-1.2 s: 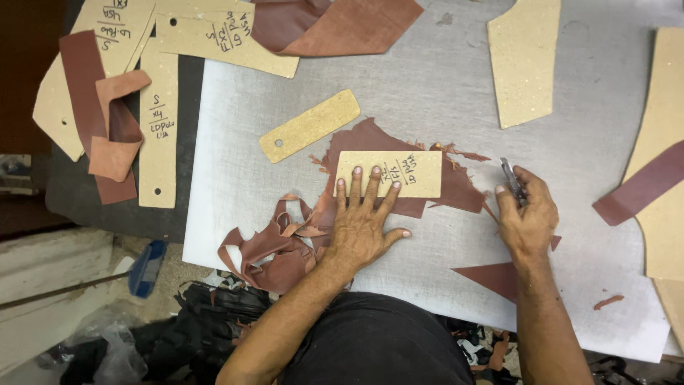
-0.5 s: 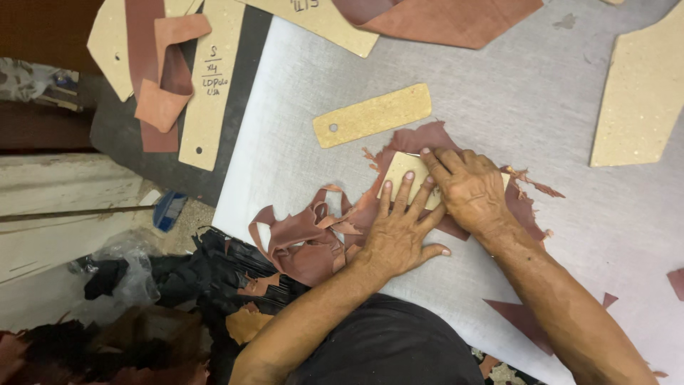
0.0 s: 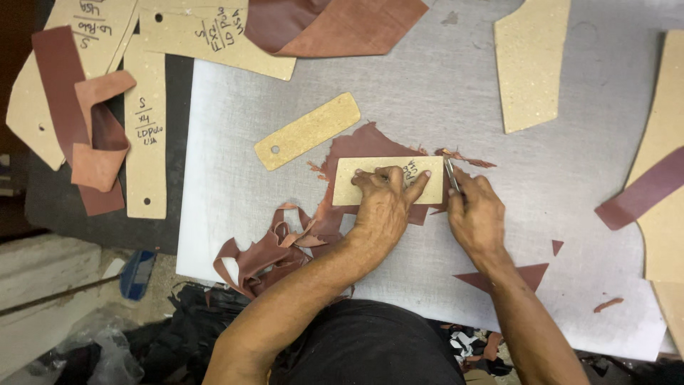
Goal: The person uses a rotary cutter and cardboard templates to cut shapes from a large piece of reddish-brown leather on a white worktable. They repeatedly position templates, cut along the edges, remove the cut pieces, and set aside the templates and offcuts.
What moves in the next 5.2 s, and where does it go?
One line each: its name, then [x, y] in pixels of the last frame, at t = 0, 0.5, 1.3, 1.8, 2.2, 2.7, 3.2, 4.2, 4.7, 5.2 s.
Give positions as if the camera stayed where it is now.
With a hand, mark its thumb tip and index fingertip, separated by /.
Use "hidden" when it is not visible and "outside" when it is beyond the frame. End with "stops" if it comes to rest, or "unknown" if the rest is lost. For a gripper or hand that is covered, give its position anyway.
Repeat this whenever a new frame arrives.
metal cutting knife: [452, 175] [455, 242] [360, 240] [432, 231] [493, 224] [484, 198] [440, 202] [501, 241] [653, 289] outside
rectangular cardboard template: [388, 181] [399, 182] [415, 186] [410, 183] [409, 188] [326, 90] [115, 90] stops
ragged reddish-brown leather remnant: [315, 225] [318, 218] [314, 245] [312, 245] [307, 234] [307, 234] [321, 230] [517, 232] hidden hidden
rectangular cut leather piece: hidden hidden hidden hidden hidden [315, 73] [134, 68] stops
triangular leather offcut: [518, 278] [518, 278] [518, 278] [518, 278] [518, 278] [518, 278] [518, 278] [522, 295] hidden hidden
small jagged leather offcut: [460, 180] [460, 180] [460, 180] [460, 180] [460, 180] [448, 197] hidden hidden hidden hidden
left hand: [401, 206]/[423, 169] [407, 195]/[424, 172] [397, 174]/[428, 172] [365, 185]/[427, 172] [375, 191]/[408, 154] [279, 116]/[288, 91] [271, 291]/[269, 236] [477, 256]/[501, 199] [442, 218]/[460, 203] [489, 32]/outside
right hand: [457, 195]/[459, 173] [458, 263]/[460, 241] [363, 254]/[362, 238] [398, 224]/[381, 211] [482, 229]/[504, 205] [461, 182]/[467, 180] [440, 211]/[452, 207] [495, 246]/[496, 243] [643, 278]/[647, 267] outside

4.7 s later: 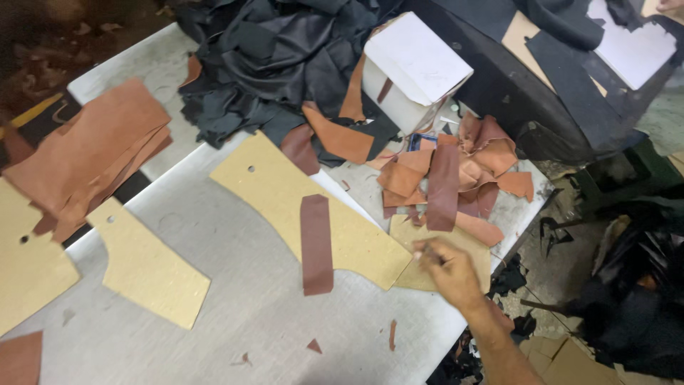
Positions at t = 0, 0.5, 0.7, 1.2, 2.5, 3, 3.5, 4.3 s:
metal cutting knife: [430, 255] [529, 111] [570, 120] [605, 307] [321, 358] [256, 268] [123, 288] [325, 346]
long irregular reddish-brown leather piece: [483, 155] [491, 141] [513, 135] [420, 289] outside outside outside outside
left hand: [285, 364]/[289, 332] [124, 275]/[113, 235] [251, 309]/[244, 262] [265, 237]/[270, 228] outside outside outside outside
right hand: [417, 256]/[412, 245] [533, 103]/[530, 98] [580, 83]/[573, 75] [666, 250]/[667, 236] [316, 376]/[331, 358] [270, 280]/[258, 250] [135, 272]/[124, 280] [319, 358]/[338, 345]

